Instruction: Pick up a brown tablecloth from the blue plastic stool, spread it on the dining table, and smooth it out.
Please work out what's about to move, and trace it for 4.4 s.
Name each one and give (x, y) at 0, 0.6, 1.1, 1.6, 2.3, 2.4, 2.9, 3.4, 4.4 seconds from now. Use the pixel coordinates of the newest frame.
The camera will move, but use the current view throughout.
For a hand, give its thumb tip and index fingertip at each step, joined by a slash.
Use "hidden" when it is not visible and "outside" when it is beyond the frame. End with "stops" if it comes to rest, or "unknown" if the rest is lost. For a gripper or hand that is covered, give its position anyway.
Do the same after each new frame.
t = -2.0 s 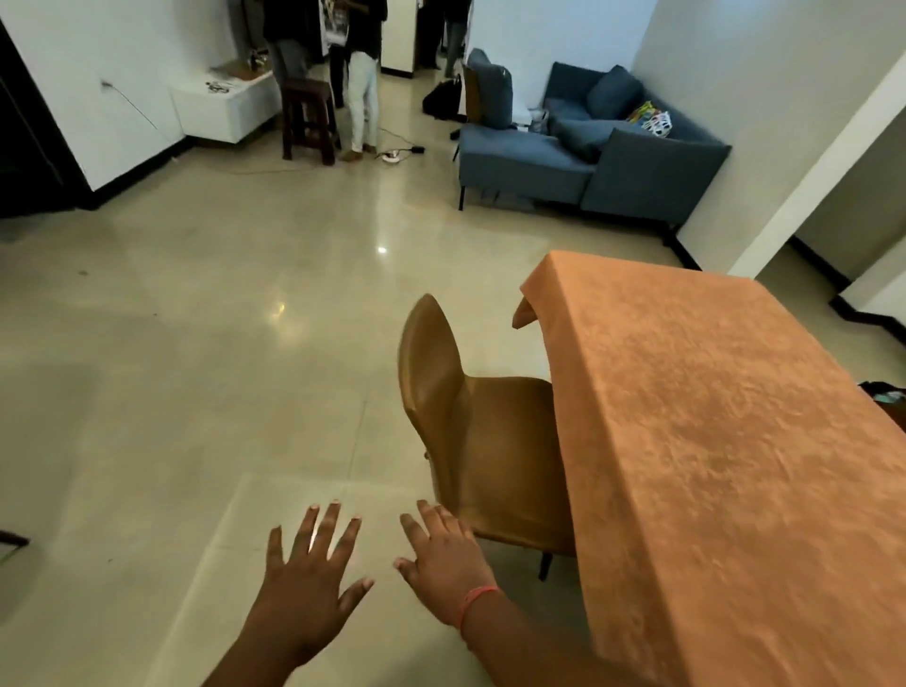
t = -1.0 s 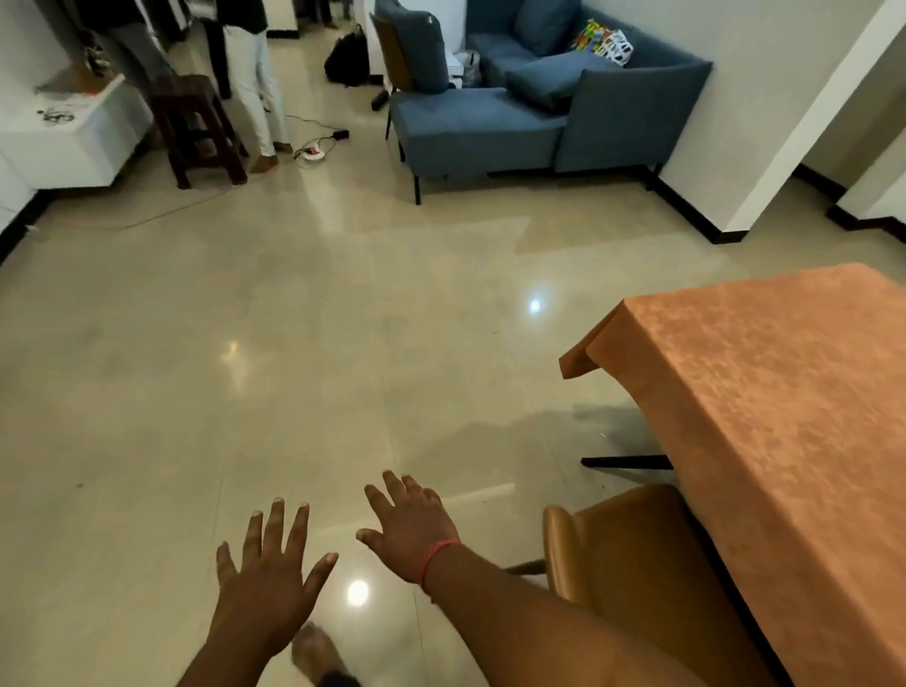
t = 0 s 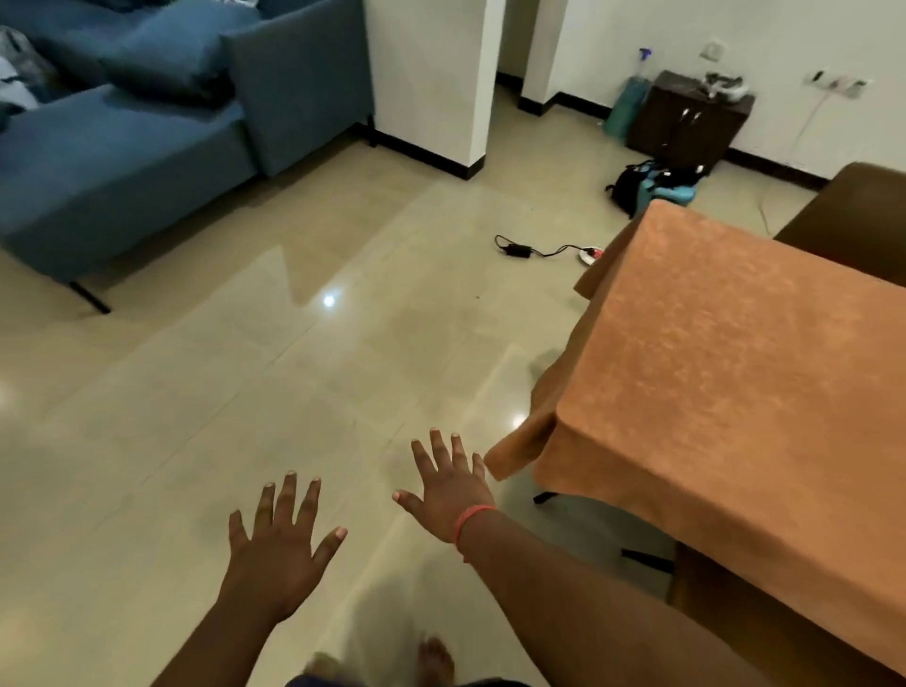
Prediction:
left hand: (337, 526)/(310, 477) (414, 283)/(422, 269) (541, 241)/(550, 234) (625, 217)/(641, 215) (654, 225)/(671, 232) (656, 223)/(675, 231) (677, 214)/(693, 231) (685, 223)/(685, 237) (832, 149)/(834, 166)
right hand: (399, 487)/(419, 437) (472, 331)/(505, 322) (568, 281)/(595, 277) (646, 271)/(677, 279) (658, 269)/(672, 290) (683, 259)/(700, 278) (721, 227)/(738, 248) (710, 232)/(735, 244) (876, 167)/(885, 179)

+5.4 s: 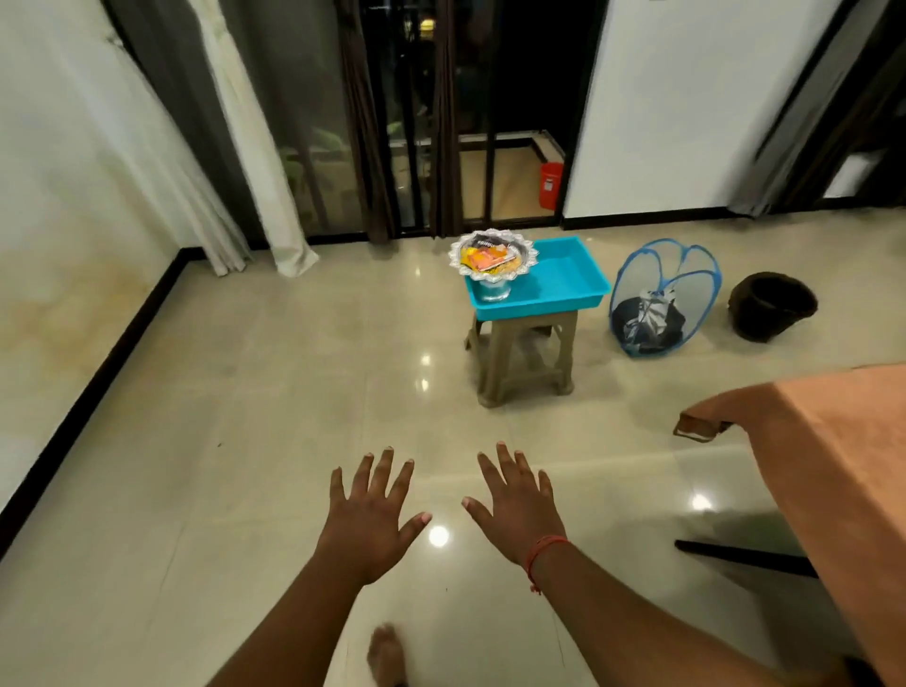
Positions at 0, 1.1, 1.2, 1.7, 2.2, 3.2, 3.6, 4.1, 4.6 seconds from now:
left hand: (424, 515)/(402, 477) (712, 275)/(718, 267) (745, 267)/(751, 266) outside outside outside outside outside (875, 405)/outside
right hand: (466, 495)/(483, 451) (751, 299)/(783, 304) (783, 303)/(817, 310) outside outside outside outside outside (874, 430)/(905, 472)

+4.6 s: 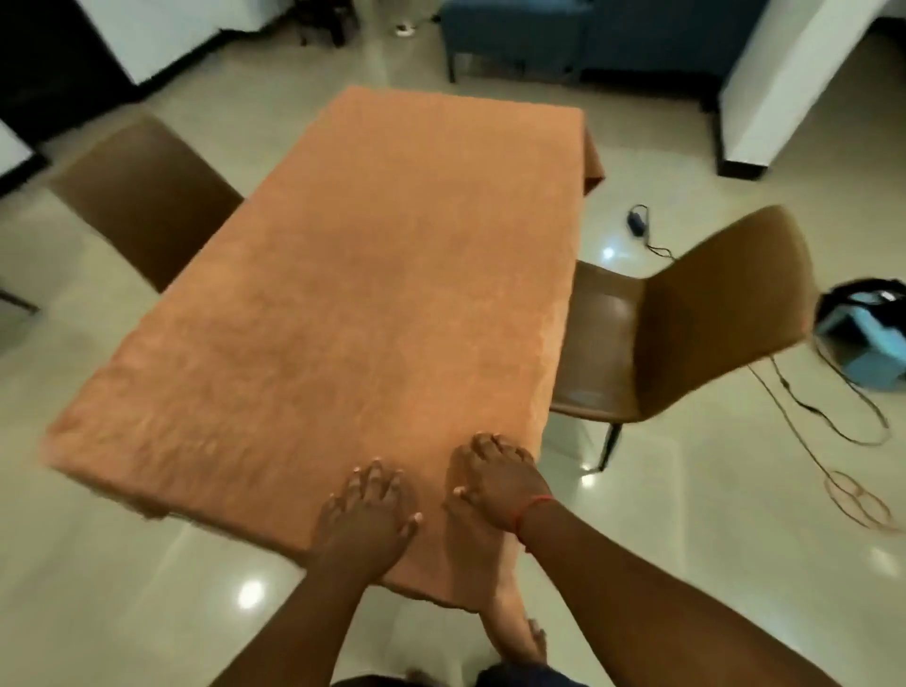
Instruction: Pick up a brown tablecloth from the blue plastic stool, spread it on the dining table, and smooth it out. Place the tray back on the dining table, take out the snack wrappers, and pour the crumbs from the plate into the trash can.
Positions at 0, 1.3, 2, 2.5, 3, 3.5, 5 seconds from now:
ornate silver pedestal tray: outside outside outside outside outside outside (472, 277)
left hand: (418, 514)/(397, 468) outside unknown
right hand: (460, 490)/(466, 447) outside outside outside outside outside (558, 227)/(543, 209)

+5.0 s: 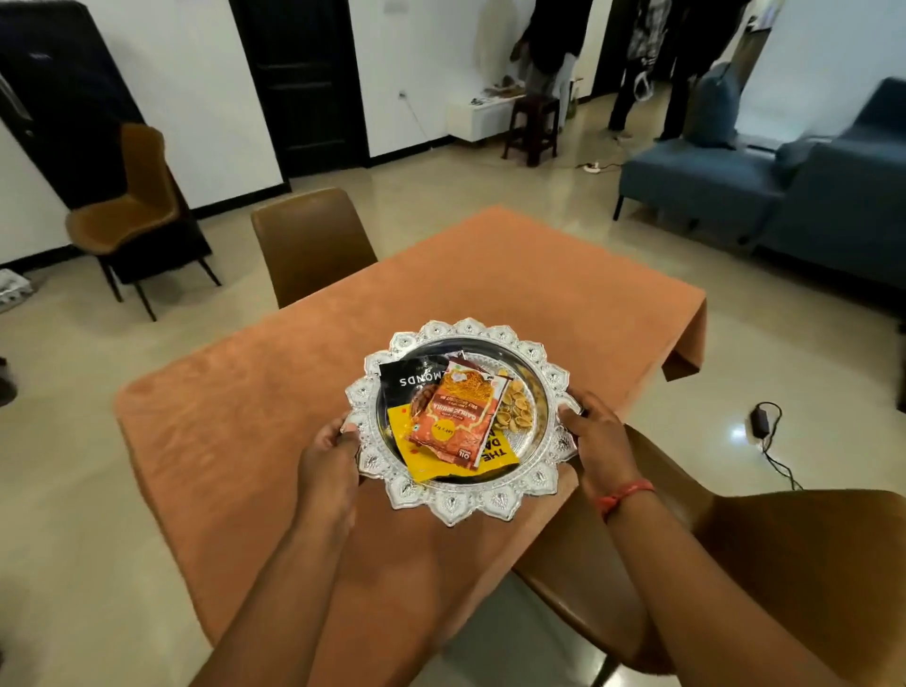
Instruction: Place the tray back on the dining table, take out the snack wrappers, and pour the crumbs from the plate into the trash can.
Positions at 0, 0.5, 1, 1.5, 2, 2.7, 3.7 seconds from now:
ornate silver pedestal tray: (462, 419) (462, 312) (457, 296) stops
bunch of orange and yellow-black snack wrappers: (449, 416) (449, 416) (449, 416) (449, 416) (448, 296) (443, 293) (365, 323)
left hand: (354, 428)/(361, 410) (393, 324)/(394, 307) (401, 306)/(402, 298) (409, 292)/(407, 279) (438, 285)/(427, 289) (444, 278)/(432, 271) (353, 314)/(339, 307)
right hand: (560, 412)/(553, 389) (528, 304)/(524, 292) (512, 285)/(507, 276) (492, 272)/(495, 264) (462, 299)/(461, 282) (461, 291)/(450, 273) (384, 297)/(380, 302)

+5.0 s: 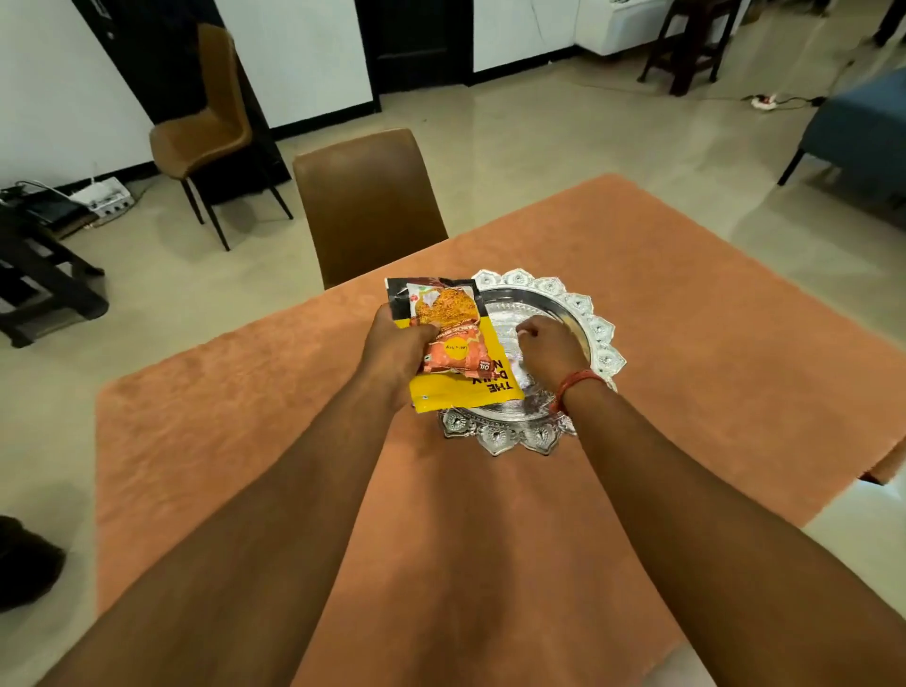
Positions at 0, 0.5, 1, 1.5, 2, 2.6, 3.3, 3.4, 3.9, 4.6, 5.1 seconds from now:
bunch of orange and yellow-black snack wrappers: (452, 344) (322, 457) (303, 532) (295, 514) stops
handful of nut shell crumbs: hidden (545, 353) (545, 353) (545, 353) hidden hidden (456, 376) (458, 377) (456, 380) (460, 388) (449, 390)
left hand: (437, 328)/(421, 307) (309, 447)/(298, 429) (281, 531)/(277, 513) (342, 424)/(353, 407) (509, 360)/(505, 348) (473, 340)/(500, 356) (445, 350)/(470, 355) (445, 351)/(470, 356) (448, 360)/(468, 361) (446, 362)/(472, 369) (441, 369)/(459, 373)
right hand: (523, 337)/(514, 342) (354, 445)/(354, 418) (351, 525)/(335, 498) (458, 409)/(450, 393) (539, 364)/(530, 336) (504, 348)/(495, 347) (516, 375)/(505, 374) (516, 368)/(500, 367) (549, 365)/(544, 343) (495, 353)/(488, 353) (556, 350)/(543, 337)

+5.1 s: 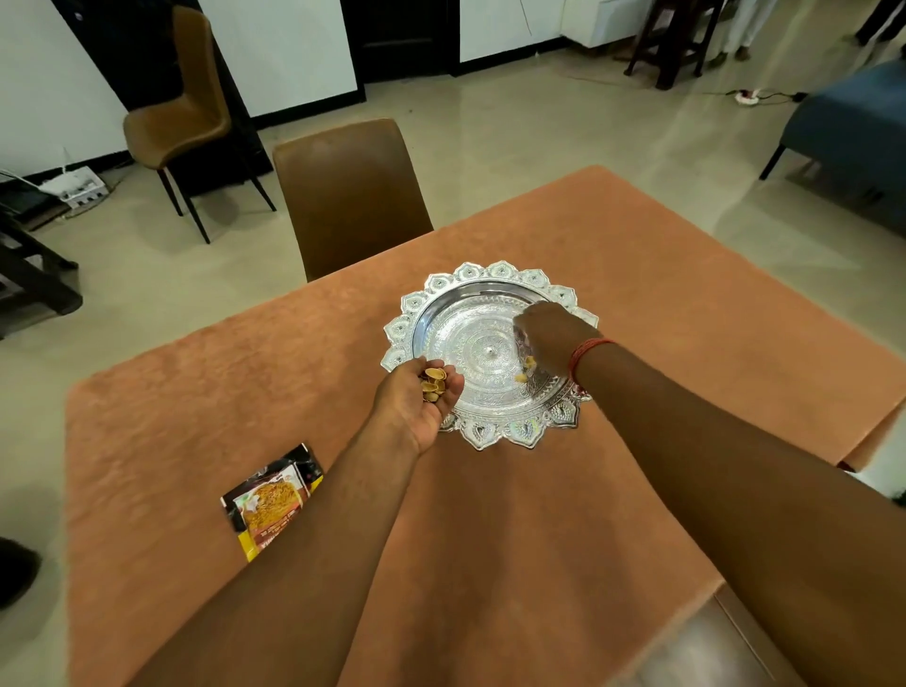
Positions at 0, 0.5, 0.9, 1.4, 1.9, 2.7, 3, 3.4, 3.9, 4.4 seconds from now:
handful of nut shell crumbs: (433, 384) (437, 383) (440, 384) (433, 385) (401, 411) (377, 515) (366, 570) (374, 590) (378, 494) (364, 484)
left hand: (425, 362)/(443, 366) (429, 363)/(446, 369) (432, 365)/(448, 370) (428, 365)/(445, 368) (400, 384)/(414, 390) (391, 478)/(394, 487) (387, 528)/(387, 537) (395, 532)/(406, 545) (389, 454)/(399, 467) (371, 452)/(380, 461)
right hand: (541, 343)/(528, 330) (519, 398)/(514, 391) (490, 417)/(481, 412) (489, 405)/(478, 403) (496, 365)/(483, 364) (527, 604)/(523, 593) (536, 643)/(519, 613) (391, 582)/(383, 576) (445, 381)/(470, 386) (465, 398)/(447, 394)

